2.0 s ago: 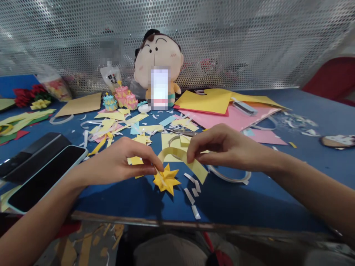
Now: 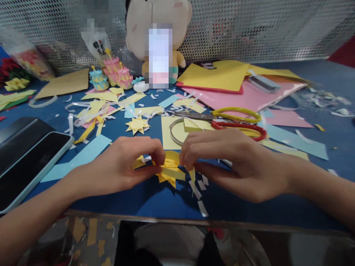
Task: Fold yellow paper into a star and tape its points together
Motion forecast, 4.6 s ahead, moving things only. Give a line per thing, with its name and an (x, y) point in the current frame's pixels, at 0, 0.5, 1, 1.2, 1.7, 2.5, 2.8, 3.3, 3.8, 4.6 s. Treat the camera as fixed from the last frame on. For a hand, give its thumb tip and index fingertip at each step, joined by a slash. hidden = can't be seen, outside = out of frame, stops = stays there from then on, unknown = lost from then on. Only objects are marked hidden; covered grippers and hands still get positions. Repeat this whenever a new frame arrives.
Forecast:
pale yellow paper strip: (174, 163) (174, 167) (172, 169) (171, 169) (170, 168) (172, 162) (171, 164) (171, 158) (183, 144) (174, 185)
left hand: (160, 165)/(159, 166) (159, 167)/(164, 173) (164, 172)/(161, 180) (164, 172)/(161, 179) (166, 173)/(162, 180) (162, 144)/(163, 142) (171, 161)/(172, 147) (169, 169)/(169, 172) (171, 158)/(171, 153) (166, 162)/(174, 161)
right hand: (198, 163)/(193, 179) (191, 164)/(190, 180) (180, 177)/(189, 185) (177, 179)/(191, 189) (175, 173)/(186, 186) (181, 171)/(180, 180) (185, 167)/(183, 185) (181, 161)/(180, 175) (200, 149)/(195, 167) (196, 186)/(191, 205)

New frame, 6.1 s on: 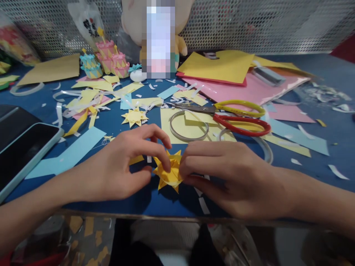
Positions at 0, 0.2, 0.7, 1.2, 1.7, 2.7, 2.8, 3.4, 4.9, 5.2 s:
pale yellow paper strip: (171, 174) (170, 175) (174, 174) (175, 179) (175, 174) (177, 167) (177, 167) (177, 165) stops
left hand: (147, 163)/(167, 174) (156, 169)/(167, 177) (165, 169)/(162, 178) (164, 171)/(160, 179) (165, 170)/(164, 177) (162, 171)/(166, 174) (161, 171)/(168, 171) (164, 170)/(163, 177) (164, 165)/(161, 172) (164, 166)/(161, 171)
right hand: (187, 170)/(186, 187) (187, 169)/(186, 186) (189, 169)/(194, 187) (193, 173)/(185, 189) (194, 178)/(192, 201) (192, 163)/(195, 169) (192, 164)/(195, 170) (197, 161)/(195, 170) (203, 154)/(184, 158) (201, 153)/(189, 162)

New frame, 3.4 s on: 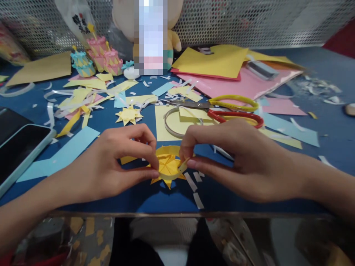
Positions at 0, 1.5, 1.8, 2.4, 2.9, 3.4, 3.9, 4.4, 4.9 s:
right hand: (189, 158)/(187, 166) (196, 150)/(177, 155) (194, 150)/(182, 159) (190, 150)/(183, 162) (180, 155)/(174, 162) (187, 154)/(177, 162) (177, 162)/(177, 169) (176, 159)/(178, 167) (170, 166)/(176, 176)

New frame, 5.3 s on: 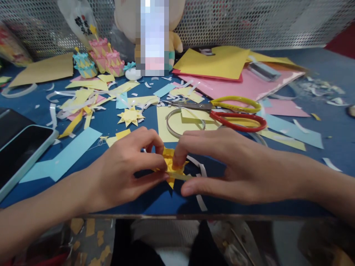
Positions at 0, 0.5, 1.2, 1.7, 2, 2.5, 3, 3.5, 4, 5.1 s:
left hand: (166, 167)/(164, 173) (169, 173)/(167, 174) (153, 160)/(166, 174) (155, 166)/(163, 175) (160, 166)/(163, 175) (164, 170)/(161, 175) (164, 170)/(163, 177) (162, 169)/(161, 175) (164, 168)/(162, 174) (165, 173)/(167, 178)
right hand: (175, 187)/(180, 173) (183, 171)/(184, 180) (185, 168)/(187, 176) (187, 169)/(189, 179) (185, 167)/(187, 177) (184, 167)/(186, 177) (182, 169)/(184, 178) (188, 160)/(188, 177) (185, 161)/(181, 173) (181, 158)/(175, 173)

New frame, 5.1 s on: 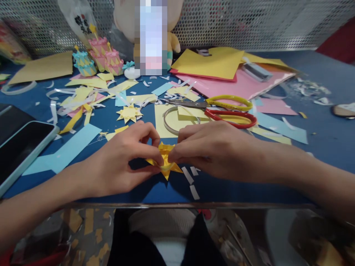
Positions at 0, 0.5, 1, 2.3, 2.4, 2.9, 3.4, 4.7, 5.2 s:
left hand: (160, 165)/(162, 170) (162, 164)/(163, 169) (164, 161)/(161, 172) (155, 145)/(161, 146) (155, 146)/(162, 148) (153, 146)/(162, 149) (154, 147)/(165, 149) (163, 158)/(162, 169) (162, 159)/(160, 170)
right hand: (175, 150)/(170, 165) (177, 154)/(174, 167) (178, 153)/(176, 169) (180, 152)/(170, 155) (180, 153)/(170, 154) (180, 152)/(172, 155) (181, 151)/(172, 156) (178, 153)/(172, 158) (176, 152)/(172, 160)

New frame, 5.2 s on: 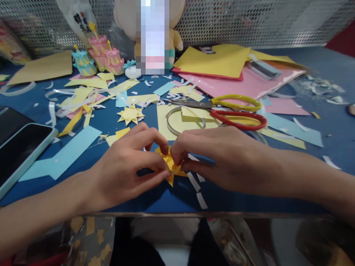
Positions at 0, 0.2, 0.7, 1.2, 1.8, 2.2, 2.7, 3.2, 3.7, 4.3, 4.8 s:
pale yellow paper strip: (170, 161) (170, 161) (171, 163) (168, 165) (167, 165) (167, 167) (165, 167) (168, 172) (168, 169) stops
left hand: (167, 165)/(164, 176) (167, 163)/(163, 176) (169, 169)/(161, 178) (161, 166)/(170, 168) (162, 171)/(170, 156) (158, 169)/(173, 159) (156, 172)/(177, 150) (154, 177)/(172, 159) (154, 178)/(169, 158) (158, 177)/(168, 154) (159, 176)/(168, 159)
right hand: (182, 156)/(178, 166) (184, 157)/(179, 168) (177, 162)/(180, 175) (178, 159)/(183, 177) (178, 163)/(182, 177) (179, 161)/(182, 176) (180, 158)/(177, 179) (179, 163)/(175, 169) (183, 162)/(180, 180) (181, 164)/(180, 185) (183, 165)/(180, 186)

